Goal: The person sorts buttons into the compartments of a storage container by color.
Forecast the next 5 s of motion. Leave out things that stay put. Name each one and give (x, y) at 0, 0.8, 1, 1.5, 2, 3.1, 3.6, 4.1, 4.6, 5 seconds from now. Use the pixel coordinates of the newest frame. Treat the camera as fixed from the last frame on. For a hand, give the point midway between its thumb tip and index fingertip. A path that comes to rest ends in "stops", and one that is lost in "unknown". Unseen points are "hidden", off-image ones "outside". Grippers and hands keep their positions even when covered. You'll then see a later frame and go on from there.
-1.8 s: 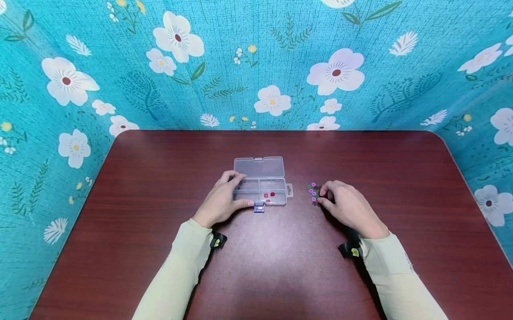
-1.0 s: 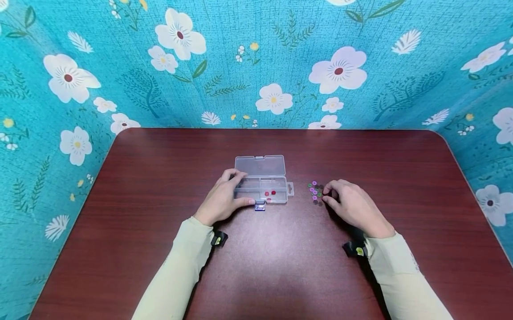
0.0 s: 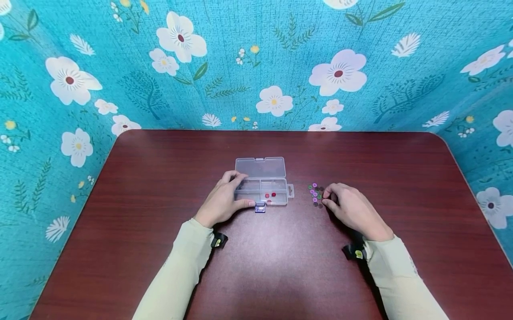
red button: (324, 199) (324, 200) (324, 199) (321, 196) (315, 194) (298, 190) (289, 191) (280, 195) (276, 196) (275, 196)
right hand: (329, 201) (330, 201) (330, 201) (328, 198) (321, 196) (306, 192) (296, 193) (288, 196) (284, 197) (282, 197)

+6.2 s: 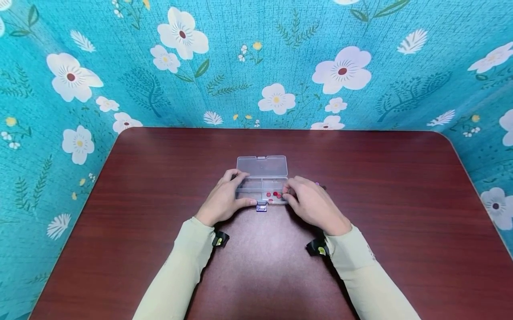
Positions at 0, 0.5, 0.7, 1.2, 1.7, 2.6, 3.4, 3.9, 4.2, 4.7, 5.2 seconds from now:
right hand: (289, 197) (298, 193) (304, 191) (317, 187) (328, 188) (335, 190) stops

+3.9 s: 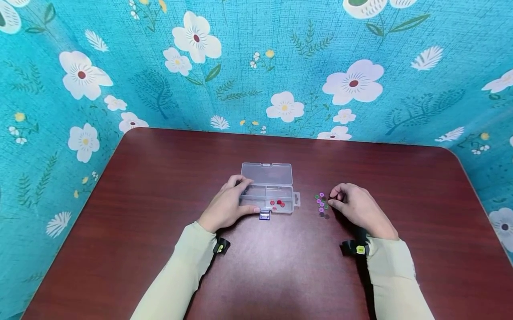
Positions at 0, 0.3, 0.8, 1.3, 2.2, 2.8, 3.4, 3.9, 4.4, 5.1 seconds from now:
dark brown button: (329, 198) (330, 199) (329, 199) (330, 198) (320, 192) (305, 189) (295, 189) (289, 188) (288, 190) (289, 193)
right hand: (335, 201) (336, 201) (336, 201) (336, 200) (326, 195) (312, 191) (300, 190) (296, 189) (294, 189) (300, 188)

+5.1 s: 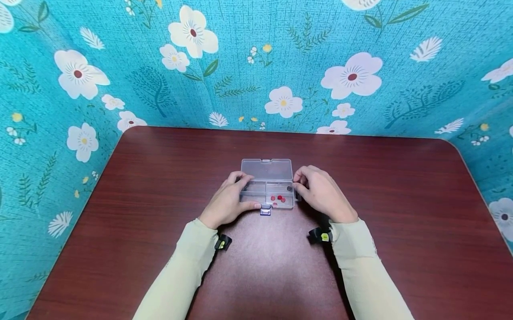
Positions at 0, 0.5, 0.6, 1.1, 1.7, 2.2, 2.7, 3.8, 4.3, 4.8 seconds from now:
right hand: (300, 184) (311, 182) (314, 182) (326, 182) (331, 186) (331, 188) stops

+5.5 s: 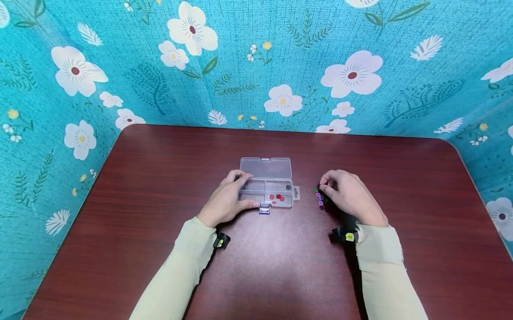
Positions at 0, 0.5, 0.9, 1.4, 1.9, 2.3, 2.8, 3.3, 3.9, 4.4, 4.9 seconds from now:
dark brown button: (320, 185) (312, 182) (307, 181) (298, 181) (289, 181) (284, 183) (283, 185) stops
right hand: (327, 187) (319, 184) (313, 183) (305, 183) (295, 183) (291, 185) (289, 186) (289, 186) (293, 184) (302, 186) (315, 188)

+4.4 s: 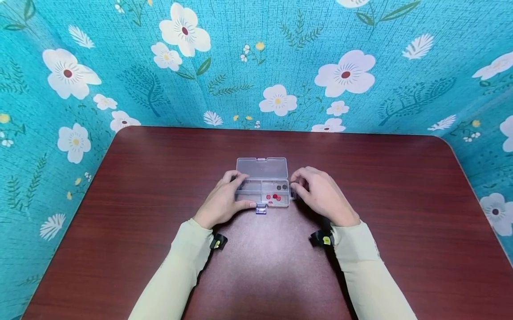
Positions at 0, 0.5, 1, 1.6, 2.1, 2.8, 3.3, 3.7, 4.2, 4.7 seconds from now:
right hand: (297, 185) (310, 188) (321, 188) (331, 191) (332, 196) (329, 211) stops

